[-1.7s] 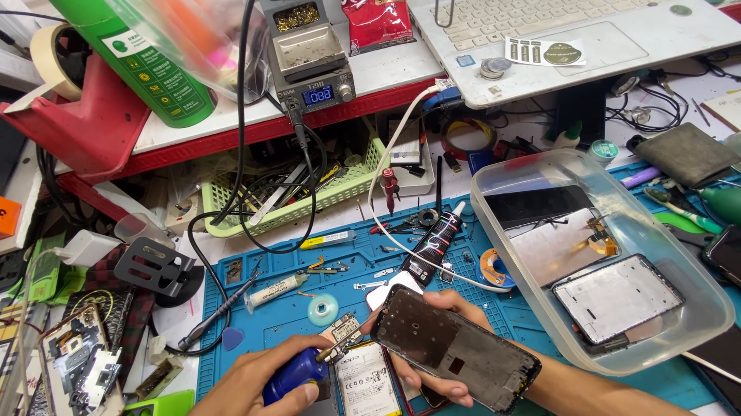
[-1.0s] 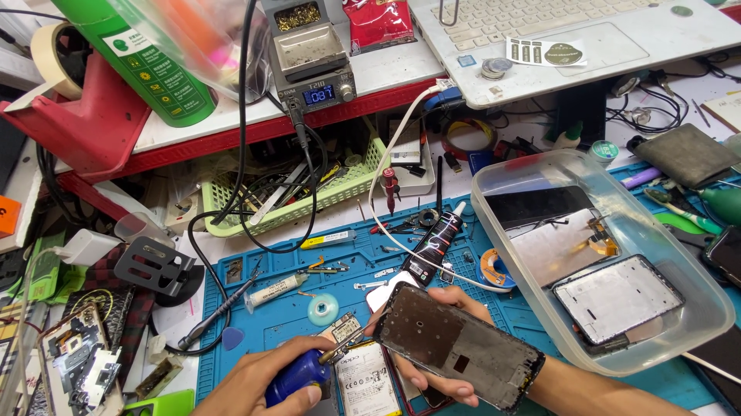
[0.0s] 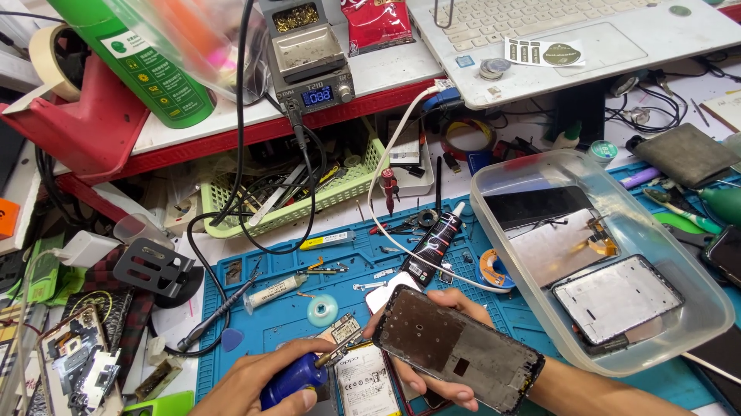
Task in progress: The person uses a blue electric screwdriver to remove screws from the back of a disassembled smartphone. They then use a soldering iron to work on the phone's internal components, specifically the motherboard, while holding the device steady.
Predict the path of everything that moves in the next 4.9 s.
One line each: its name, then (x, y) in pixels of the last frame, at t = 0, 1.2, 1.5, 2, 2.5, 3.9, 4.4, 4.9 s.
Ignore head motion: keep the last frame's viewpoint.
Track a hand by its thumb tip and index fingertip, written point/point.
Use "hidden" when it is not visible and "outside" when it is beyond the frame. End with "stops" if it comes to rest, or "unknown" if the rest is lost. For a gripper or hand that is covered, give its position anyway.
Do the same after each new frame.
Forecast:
right hand: (427, 295)/(364, 335) (425, 297)/(355, 326) (419, 300)/(354, 332) (418, 305)/(352, 338) (413, 311)/(354, 341) (415, 310)/(356, 355) (418, 304)/(355, 345) (417, 292)/(355, 332)

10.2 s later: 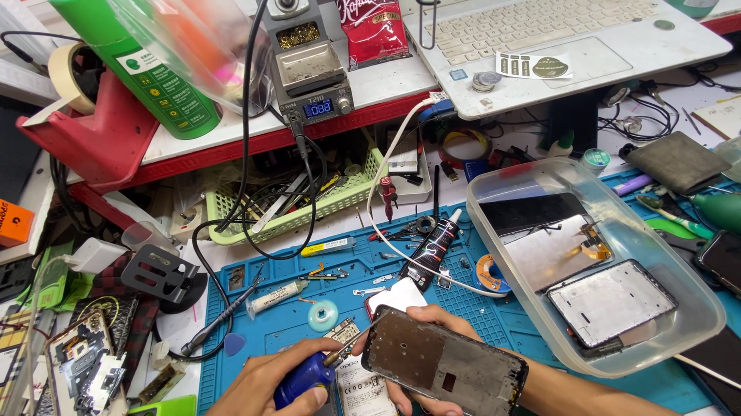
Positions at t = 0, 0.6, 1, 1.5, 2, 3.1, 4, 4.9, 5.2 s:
blue electric rotary tool: (306, 378) (304, 377) (301, 373) (299, 372) (298, 371) (299, 372) (299, 376) (300, 372) (292, 367)
left hand: (327, 387)/(341, 346) (326, 383)/(340, 345) (323, 381)/(339, 342) (321, 381)/(334, 342) (319, 378)/(331, 340) (320, 377)/(334, 342) (319, 382)/(333, 347) (321, 380)/(332, 346) (314, 369)/(323, 339)
right hand: (410, 308)/(352, 351) (408, 310)/(353, 351) (409, 311)/(352, 353) (409, 308)/(353, 351) (409, 308)/(352, 349) (408, 306)/(351, 348) (411, 302)/(354, 345) (411, 298)/(353, 335) (409, 306)/(353, 343)

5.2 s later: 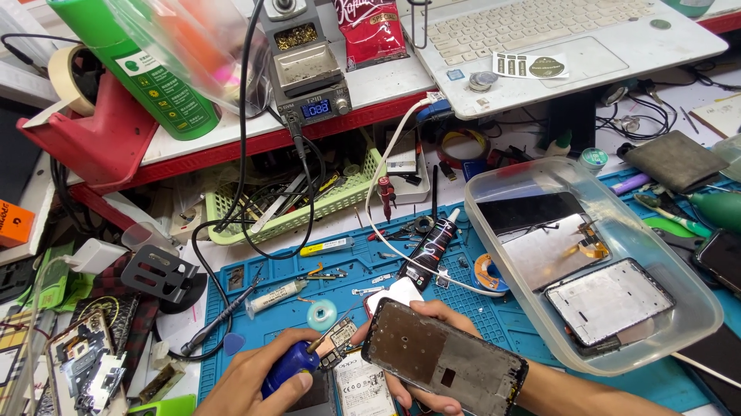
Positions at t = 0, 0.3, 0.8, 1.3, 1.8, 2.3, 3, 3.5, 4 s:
left hand: (313, 368)/(322, 338) (318, 376)/(329, 345) (320, 380)/(331, 348) (320, 381)/(331, 347) (319, 383)/(331, 347) stops
right hand: (407, 305)/(351, 343) (411, 297)/(352, 332) (409, 297)/(351, 335) (414, 292)/(352, 327) stops

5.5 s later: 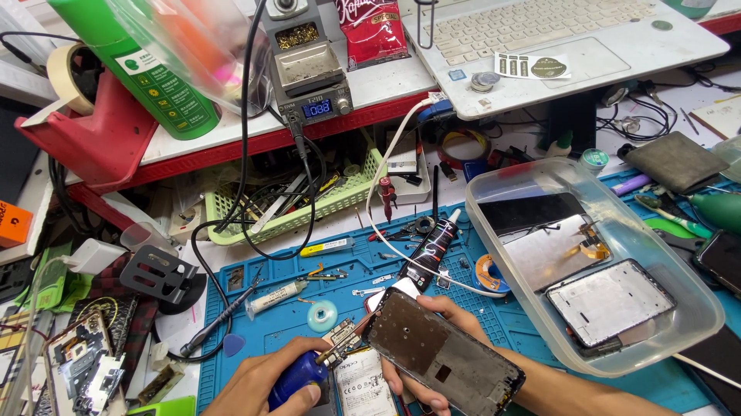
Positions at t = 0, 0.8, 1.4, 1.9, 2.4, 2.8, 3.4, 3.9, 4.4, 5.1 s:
black smartphone frame with metal plate: (443, 356) (444, 355) (444, 354) (448, 348) (451, 339) (454, 336) (457, 335) (456, 335) stops
right hand: (419, 293)/(399, 389) (417, 294)/(397, 388) (413, 293)/(354, 331) (422, 285)/(356, 319) (435, 279)/(367, 305) (443, 281)/(410, 358) (443, 272)/(372, 298) (443, 274)/(411, 355) (443, 279)/(406, 353) (440, 281)/(374, 298)

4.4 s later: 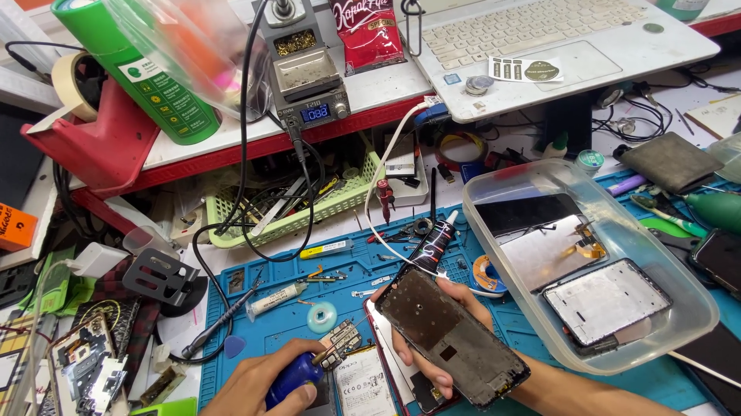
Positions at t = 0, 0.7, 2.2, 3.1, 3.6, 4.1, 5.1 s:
right hand: (440, 279)/(404, 352) (437, 281)/(372, 298) (435, 282)/(405, 362) (433, 280)/(401, 352) (433, 280)/(402, 360) (433, 279)/(405, 360) (432, 282)/(398, 350)

